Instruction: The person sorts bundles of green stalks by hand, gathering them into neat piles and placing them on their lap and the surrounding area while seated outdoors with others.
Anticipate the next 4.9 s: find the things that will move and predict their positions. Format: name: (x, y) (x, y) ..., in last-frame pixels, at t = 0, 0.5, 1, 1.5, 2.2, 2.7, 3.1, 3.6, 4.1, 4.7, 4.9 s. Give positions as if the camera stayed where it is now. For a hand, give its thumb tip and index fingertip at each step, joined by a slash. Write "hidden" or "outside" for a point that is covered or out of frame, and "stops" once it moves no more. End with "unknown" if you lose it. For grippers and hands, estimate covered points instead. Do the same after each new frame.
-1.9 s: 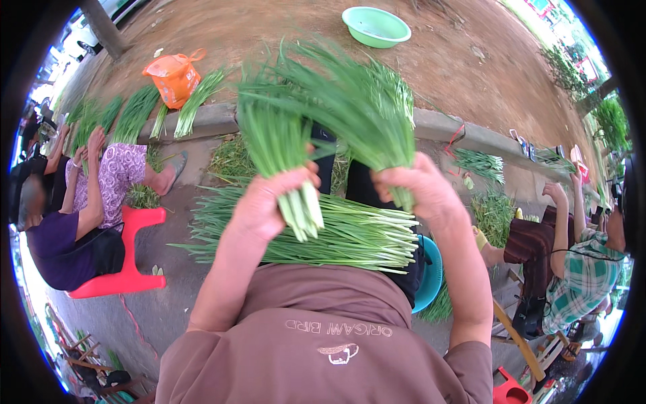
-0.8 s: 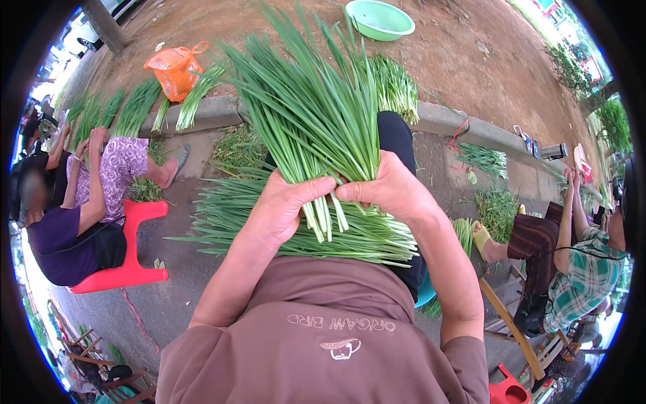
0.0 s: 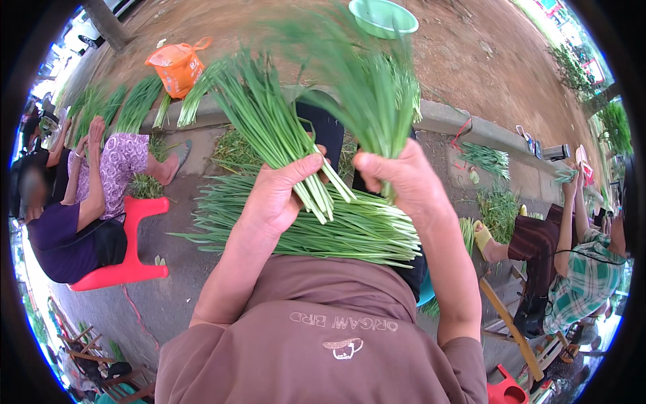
bunch of green chive stalks: (275, 131) (276, 133) (260, 132) (101, 182) (100, 191) (102, 189) (104, 189) (108, 187) (109, 183) (109, 179) (120, 168)
bunch of green chive stalks: (373, 106) (375, 114) (351, 121) (400, 30) (307, 148) (323, 148) (323, 151) (326, 154) (350, 146) stops
left hand: (315, 158)/(310, 141) (327, 167)/(319, 148) (299, 157)/(296, 137) (97, 166)/(99, 152) (85, 180)/(85, 164) (88, 178)/(90, 155) (89, 179)/(89, 165) (93, 176)/(93, 157) unknown
right hand: (358, 160)/(357, 145) (364, 155)/(363, 151) (359, 177)/(354, 170) (376, 32)/(371, 27) (393, 179)/(385, 168) (395, 175)/(382, 144) (363, 185)/(358, 124) (365, 180)/(357, 129) (459, 155)/(452, 143) (372, 190)/(393, 132) (378, 184)/(389, 136)

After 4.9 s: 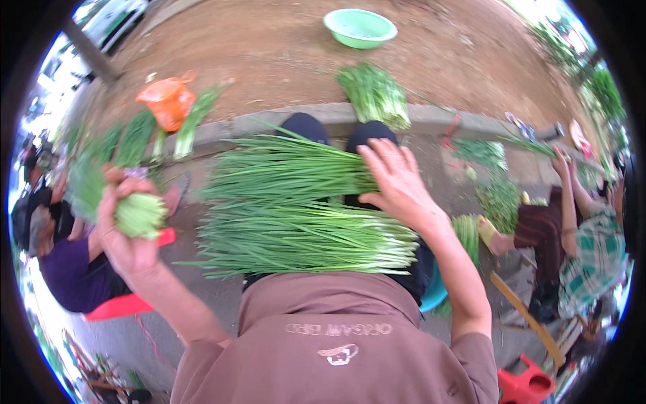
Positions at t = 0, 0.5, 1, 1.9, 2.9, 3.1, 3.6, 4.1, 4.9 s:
bunch of green chive stalks: (123, 205) (179, 140) (196, 150) (179, 151) (181, 152) (182, 157) (190, 159) (167, 167) (109, 214)
small bunch of green chive stalks: hidden hidden hidden (260, 146) (271, 152) (274, 141) (257, 154) (260, 111) (313, 164)
left hand: (110, 193)/(113, 164) (250, 175)/(239, 132) (259, 185)/(253, 148) (255, 182)/(246, 156) (268, 187)/(248, 152) (267, 182)/(252, 158) (264, 189)/(254, 166) (208, 179)/(197, 159) (126, 199)/(118, 184)
right hand: (366, 195)/(368, 147) (265, 231)/(276, 194) (284, 202)/(283, 191) (288, 207)/(291, 197) (287, 201)/(297, 197) (291, 199)/(300, 197) (280, 199)/(290, 185) (298, 151)/(305, 149) (381, 185)/(378, 170)

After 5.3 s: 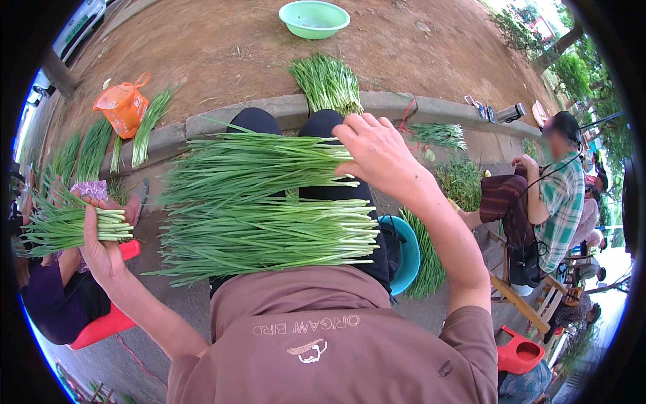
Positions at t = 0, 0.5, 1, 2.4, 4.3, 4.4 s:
bunch of green chive stalks: (73, 224) (75, 222) (98, 193) (126, 170) (93, 234) (92, 234)
small bunch of green chive stalks: hidden hidden hidden (187, 156) (207, 104) (210, 113)
left hand: (90, 210)/(81, 193) (94, 206)/(85, 188) (143, 198)/(123, 163) (215, 199)/(202, 180) (113, 211)/(107, 191) (110, 211)/(105, 192)
right hand: (344, 176)/(342, 139) (325, 174)/(307, 139) (292, 177)/(285, 128) (225, 209)/(231, 200) (266, 120)/(277, 119) (281, 125)/(290, 123)

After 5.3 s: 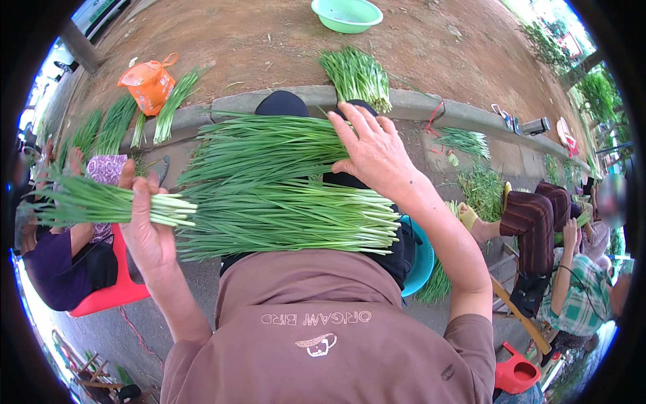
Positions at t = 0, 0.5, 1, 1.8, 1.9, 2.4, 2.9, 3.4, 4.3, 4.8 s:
bunch of green chive stalks: (111, 204) (125, 179) (146, 165) (171, 149) (174, 149) (182, 154) (189, 149) (198, 143) (169, 173) (170, 174)
small bunch of green chive stalks: hidden hidden hidden (225, 172) (227, 174) (228, 157) (233, 158) (240, 149) (233, 136) (232, 134)
left hand: (139, 186)/(133, 163) (187, 178)/(177, 148) (234, 180)/(221, 144) (246, 197)/(238, 166) (248, 199)/(240, 169) (246, 207)/(238, 172) (241, 194)/(243, 180) (225, 187)/(236, 181) (229, 195)/(217, 161) (221, 190)/(210, 159)
right hand: (340, 163)/(337, 117) (348, 166)/(333, 124) (264, 217)/(259, 182) (254, 201)/(258, 191) (253, 204)/(259, 193) (254, 209)/(248, 199) (249, 218)/(242, 197) (262, 201)/(249, 183) (237, 206)/(246, 178) (252, 194)/(248, 177)

